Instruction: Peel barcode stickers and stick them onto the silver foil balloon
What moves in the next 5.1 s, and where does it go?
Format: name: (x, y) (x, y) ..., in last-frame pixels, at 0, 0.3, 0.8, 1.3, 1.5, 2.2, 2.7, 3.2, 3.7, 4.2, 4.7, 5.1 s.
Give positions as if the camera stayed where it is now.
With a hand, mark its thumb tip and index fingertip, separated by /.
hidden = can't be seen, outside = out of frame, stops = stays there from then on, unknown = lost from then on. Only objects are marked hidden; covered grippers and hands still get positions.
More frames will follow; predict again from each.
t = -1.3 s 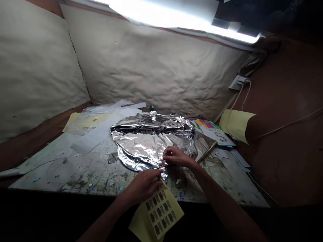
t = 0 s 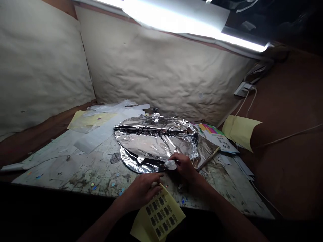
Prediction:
yellow barcode sticker sheet: (159, 215) (161, 205) (166, 200) (164, 191) (162, 171) (160, 156) (157, 160) (158, 162) (157, 162) (146, 145) (140, 136) (140, 146)
silver foil balloon: (154, 144) (154, 142) (154, 142) (152, 141) (151, 140) (151, 131) (151, 131) (151, 131) (151, 131) (151, 131) (158, 141) (161, 139)
left hand: (160, 186)/(163, 184) (163, 176)/(163, 177) (163, 175)/(163, 179) (162, 176)/(161, 179) (158, 149)/(156, 153) (160, 143)/(159, 139) (159, 143)/(158, 145) (159, 142)/(158, 146) (158, 141)/(157, 146) (145, 130)/(144, 132) (140, 126)/(141, 128) (144, 129)/(144, 133)
right hand: (171, 161)/(168, 161) (168, 155)/(170, 157) (164, 117)/(167, 120) unknown

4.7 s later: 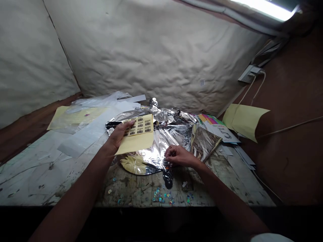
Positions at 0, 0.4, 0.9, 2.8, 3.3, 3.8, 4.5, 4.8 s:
yellow barcode sticker sheet: (137, 134) (138, 146) (149, 156) (162, 177) (165, 174) (161, 180) (147, 179) (158, 175)
silver foil balloon: (158, 138) (161, 135) (152, 125) (152, 135) (145, 130) (149, 135) (154, 129) (154, 129)
left hand: (136, 123)/(138, 125) (142, 127)/(142, 130) (154, 137)/(152, 139) (159, 170)/(163, 170) (158, 178)/(165, 174) (155, 187)/(163, 184) (161, 155)/(160, 157) (164, 154)/(163, 154)
right hand: (165, 159)/(167, 160) (167, 152)/(166, 150) (172, 149)/(169, 142) (158, 99)/(160, 98) unknown

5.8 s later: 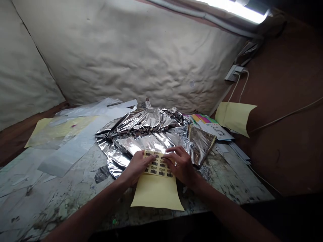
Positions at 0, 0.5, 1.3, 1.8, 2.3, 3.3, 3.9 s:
yellow barcode sticker sheet: (157, 182) (138, 223) (138, 229) (139, 230) (148, 214) (161, 157) (72, 103)
silver foil balloon: (146, 136) (145, 140) (144, 141) (144, 142) (143, 142) (139, 129) (139, 129)
left hand: (159, 154)/(157, 157) (161, 198)/(169, 188) (158, 202)/(171, 187) (155, 211)/(168, 205) (162, 197)/(172, 185) (146, 141)/(143, 136) (120, 118)/(108, 111)
right hand: (167, 159)/(164, 157) (167, 161)/(168, 162) (170, 162)/(164, 156) (171, 170)/(165, 170) (167, 130)/(169, 132) (158, 139)/(153, 139) (181, 130)/(179, 127)

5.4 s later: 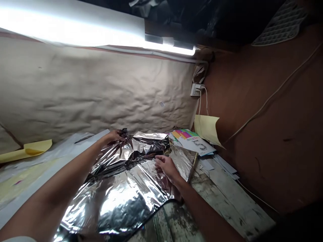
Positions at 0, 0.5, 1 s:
silver foil balloon: (126, 182) (128, 192) (118, 192)

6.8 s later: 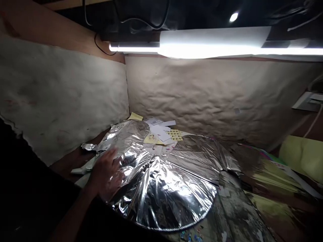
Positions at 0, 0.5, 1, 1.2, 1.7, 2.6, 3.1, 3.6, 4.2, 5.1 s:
silver foil balloon: (164, 180) (164, 180) (158, 180) (158, 180) (160, 179) (172, 185) (167, 183) (168, 170) (181, 163) (188, 164)
left hand: (121, 157)/(119, 149) (116, 143)/(114, 141) (108, 138)/(102, 132) (137, 139)/(138, 127) (173, 169)/(176, 164) (162, 218)/(165, 185) (161, 217)/(164, 185) (168, 203)/(176, 180) outside outside

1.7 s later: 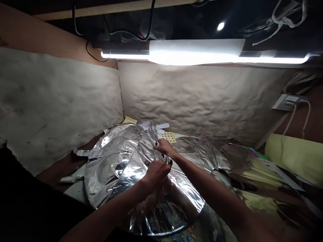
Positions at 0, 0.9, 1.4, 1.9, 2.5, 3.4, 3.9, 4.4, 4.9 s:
silver foil balloon: (154, 183) (166, 188) (162, 187) (164, 174) (175, 165) (182, 166) (180, 165) (181, 165) (191, 174)
left hand: (166, 172)/(169, 166) (156, 223)/(159, 189) (155, 222)/(158, 189) (162, 207)/(169, 183) outside outside outside/(300, 199) (295, 203)/(284, 202) (206, 149)/(202, 150)
right hand: (152, 148)/(155, 147) (211, 157)/(214, 146) (180, 161)/(181, 153) outside outside outside (289, 217)/(284, 215) (277, 213)/(272, 213) (316, 234)/(319, 221)

